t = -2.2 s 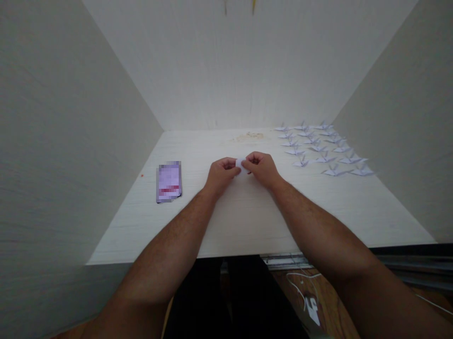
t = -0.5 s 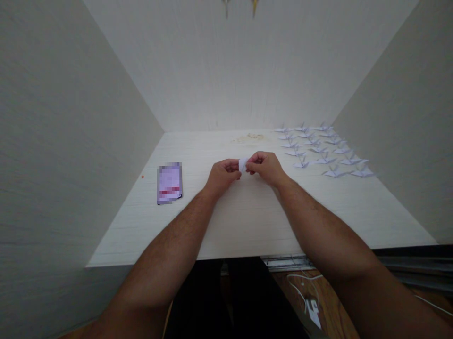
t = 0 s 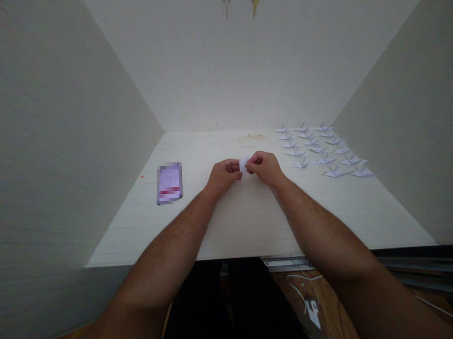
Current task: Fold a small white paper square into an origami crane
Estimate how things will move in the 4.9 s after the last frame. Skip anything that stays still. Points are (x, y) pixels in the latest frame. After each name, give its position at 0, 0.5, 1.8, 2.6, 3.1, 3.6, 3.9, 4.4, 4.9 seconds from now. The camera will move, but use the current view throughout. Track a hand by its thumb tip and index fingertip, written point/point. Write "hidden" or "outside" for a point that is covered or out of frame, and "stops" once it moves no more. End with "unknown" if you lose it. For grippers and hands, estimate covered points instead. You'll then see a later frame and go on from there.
small folded white paper: (243, 166) (240, 167) (238, 166) (235, 163) stops
left hand: (243, 175)/(244, 165) (244, 170)/(240, 170) (240, 169)/(239, 170) (240, 165)/(237, 165) (240, 162)/(236, 164) (235, 159)/(230, 161) stops

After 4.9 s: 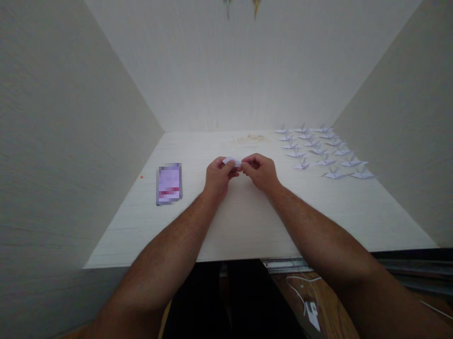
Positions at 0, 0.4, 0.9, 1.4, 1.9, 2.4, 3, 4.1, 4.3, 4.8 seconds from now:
left hand: (237, 160)/(232, 162) (237, 161)/(232, 162) (238, 162)/(235, 165) (243, 168)/(238, 166) (238, 163)/(236, 165) stops
right hand: (242, 165)/(243, 164) (242, 164)/(245, 168) (243, 165)/(244, 169) (241, 167)/(243, 171) (240, 169)/(242, 174) (239, 169)/(243, 174) (236, 169)/(243, 177) (235, 171)/(240, 177) stops

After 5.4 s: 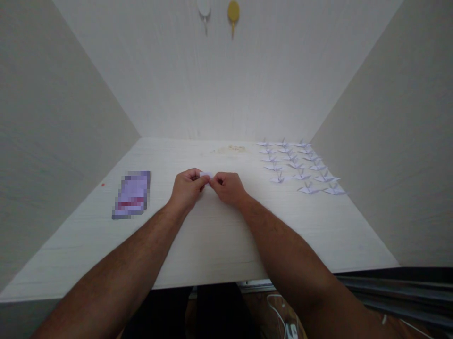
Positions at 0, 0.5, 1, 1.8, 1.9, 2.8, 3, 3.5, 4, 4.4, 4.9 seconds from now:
small folded white paper: (205, 176) (204, 176) (205, 177) (212, 181) (212, 181) (214, 184) (213, 183) (211, 176) (210, 177) (210, 178) (211, 182)
right hand: (209, 179)/(215, 188) (206, 182)/(216, 189) (207, 182)/(215, 191) (214, 181)/(215, 180) (214, 182)/(215, 178) (216, 180)/(217, 178) (216, 180)/(217, 178) (214, 177)/(215, 172) (212, 177)/(214, 177) stops

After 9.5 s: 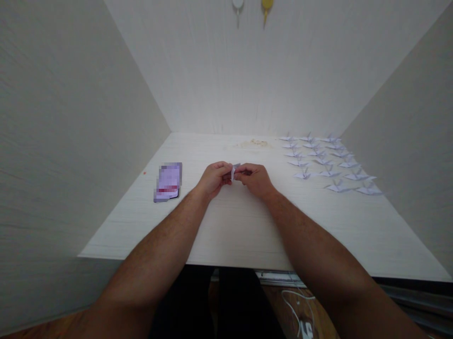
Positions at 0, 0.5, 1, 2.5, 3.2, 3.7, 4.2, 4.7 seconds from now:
small folded white paper: (234, 170) (234, 172) (235, 170) (239, 168) (240, 168) (239, 168) (243, 167) (245, 164)
left hand: (235, 166)/(231, 170) (235, 166)/(231, 170) (239, 173)/(232, 171) (239, 172)/(233, 171) (239, 170)/(233, 172) (238, 169)/(231, 172) (240, 171)/(235, 172) (241, 170)/(240, 159)
right hand: (234, 175)/(234, 175) (235, 175)/(234, 175) (235, 175)/(235, 174) (240, 172)/(241, 174) (244, 169)/(243, 170) (244, 170)/(239, 171) (246, 166)/(247, 163) (246, 164)/(246, 168)

